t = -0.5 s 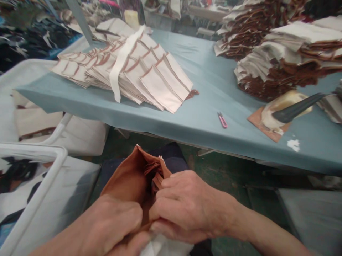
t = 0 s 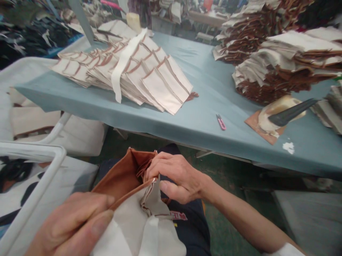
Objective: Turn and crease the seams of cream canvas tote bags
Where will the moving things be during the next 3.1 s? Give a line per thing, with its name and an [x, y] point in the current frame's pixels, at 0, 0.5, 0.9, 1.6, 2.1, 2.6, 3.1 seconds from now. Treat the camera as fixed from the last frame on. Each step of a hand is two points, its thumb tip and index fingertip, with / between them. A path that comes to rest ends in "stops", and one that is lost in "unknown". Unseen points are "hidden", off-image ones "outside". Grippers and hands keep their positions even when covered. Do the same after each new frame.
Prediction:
cream canvas tote bag with brown lining: [138, 206] [137, 187] [147, 188] [132, 198] [129, 201] [127, 204] [129, 198]
right hand: [157, 187]/[150, 189] [150, 167]/[158, 173] [143, 163]/[154, 163] [133, 180]/[146, 171] [138, 175]/[144, 178] [135, 177]/[139, 179] [135, 177]/[141, 171]

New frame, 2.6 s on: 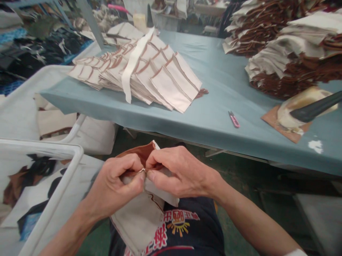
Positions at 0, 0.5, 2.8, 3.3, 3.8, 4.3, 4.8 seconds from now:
cream canvas tote bag with brown lining: [143, 201] [145, 194] [156, 189] [150, 192] [145, 193] [143, 196] [129, 205]
left hand: [140, 171]/[135, 185] [136, 165]/[132, 181] [142, 182]/[155, 169] [135, 179]/[149, 171] [142, 183]/[147, 189] [144, 178]/[145, 192] [150, 190]/[132, 199]
right hand: [149, 174]/[153, 177] [150, 174]/[156, 169] [148, 173]/[159, 176] [151, 180]/[166, 185] [153, 178]/[155, 188] [141, 185]/[156, 187] [140, 204]/[157, 208]

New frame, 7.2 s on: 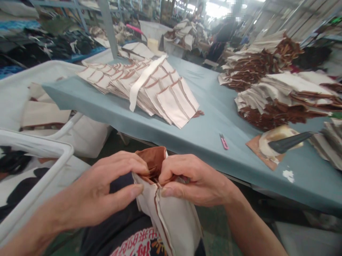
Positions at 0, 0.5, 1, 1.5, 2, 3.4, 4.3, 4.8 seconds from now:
cream canvas tote bag with brown lining: [165, 203] [157, 205] [154, 203] [153, 204] [156, 207] [152, 183] [149, 175] [159, 190]
left hand: [137, 180]/[148, 179] [142, 176]/[141, 194] [146, 179]/[135, 199] [144, 180]/[136, 200] [145, 179]/[132, 201] [152, 183]/[155, 197] [156, 181]/[160, 187] [155, 187]/[155, 200]
right hand: [155, 195]/[165, 195] [144, 191]/[159, 186] [137, 204]/[155, 184] [145, 191]/[154, 187] [145, 191]/[155, 189] [157, 180]/[160, 182] [164, 177]/[163, 184] [161, 187]/[164, 186]

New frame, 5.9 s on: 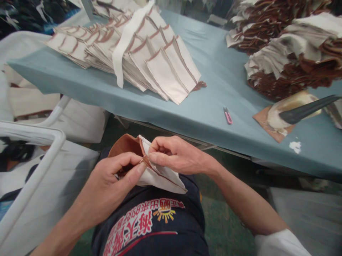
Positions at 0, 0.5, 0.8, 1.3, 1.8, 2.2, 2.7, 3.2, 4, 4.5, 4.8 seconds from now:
cream canvas tote bag with brown lining: [149, 168] [142, 164] [139, 166] [138, 170] [137, 185] [139, 187] [142, 181] [145, 179] [146, 181] [145, 183] [142, 188]
left hand: [146, 163]/[146, 179] [141, 169]/[142, 187] [138, 168]/[143, 183] [141, 175]/[142, 187] [123, 172]/[122, 188] [124, 177]/[125, 195] [131, 172]/[133, 189] [137, 166]/[141, 180] [139, 175]/[139, 187] [138, 174]/[133, 190] [141, 189]/[130, 204]
right hand: [145, 159]/[153, 162] [146, 169]/[155, 170] [145, 173]/[152, 170] [143, 183]/[149, 175] [127, 177]/[128, 168] [130, 174]/[138, 177] [141, 167]/[147, 175] [141, 164]/[147, 170] [139, 167]/[143, 174] [144, 163]/[146, 177] [147, 167]/[145, 171]

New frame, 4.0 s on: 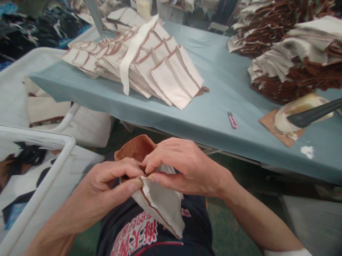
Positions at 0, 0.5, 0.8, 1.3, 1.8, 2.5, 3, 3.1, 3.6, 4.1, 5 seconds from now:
cream canvas tote bag with brown lining: [152, 186] [151, 189] [148, 193] [145, 185] [142, 186] [142, 185] [145, 183] [145, 183] [152, 185] [148, 185] [143, 185]
left hand: [145, 181]/[145, 192] [144, 179]/[140, 195] [146, 195]/[136, 209] [137, 181]/[138, 200] [130, 174]/[129, 191] [122, 174]/[128, 180] [129, 176]/[138, 172] [132, 179]/[140, 171] [129, 179]/[144, 174] [137, 176]/[144, 188] [139, 185]/[129, 206]
right hand: [146, 173]/[149, 179] [150, 169]/[152, 183] [153, 173]/[151, 177] [152, 178]/[132, 174] [142, 183]/[144, 180] [141, 175]/[142, 178] [138, 176]/[143, 175] [138, 177]/[145, 175] [149, 176]/[152, 180] [150, 177]/[150, 187] [142, 181]/[152, 196]

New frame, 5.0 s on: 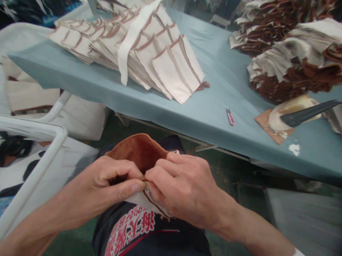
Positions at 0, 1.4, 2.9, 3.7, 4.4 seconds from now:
cream canvas tote bag with brown lining: [144, 178] [139, 184] [151, 182] [149, 181] [153, 179]
left hand: [141, 178]/[130, 199] [107, 161]/[101, 178] [147, 160]/[141, 174] [140, 163]/[134, 175] [141, 161]/[142, 172]
right hand: [145, 173]/[154, 188] [154, 169]/[167, 161] [146, 164]/[152, 159] [145, 166]/[151, 163] [149, 169]/[152, 176]

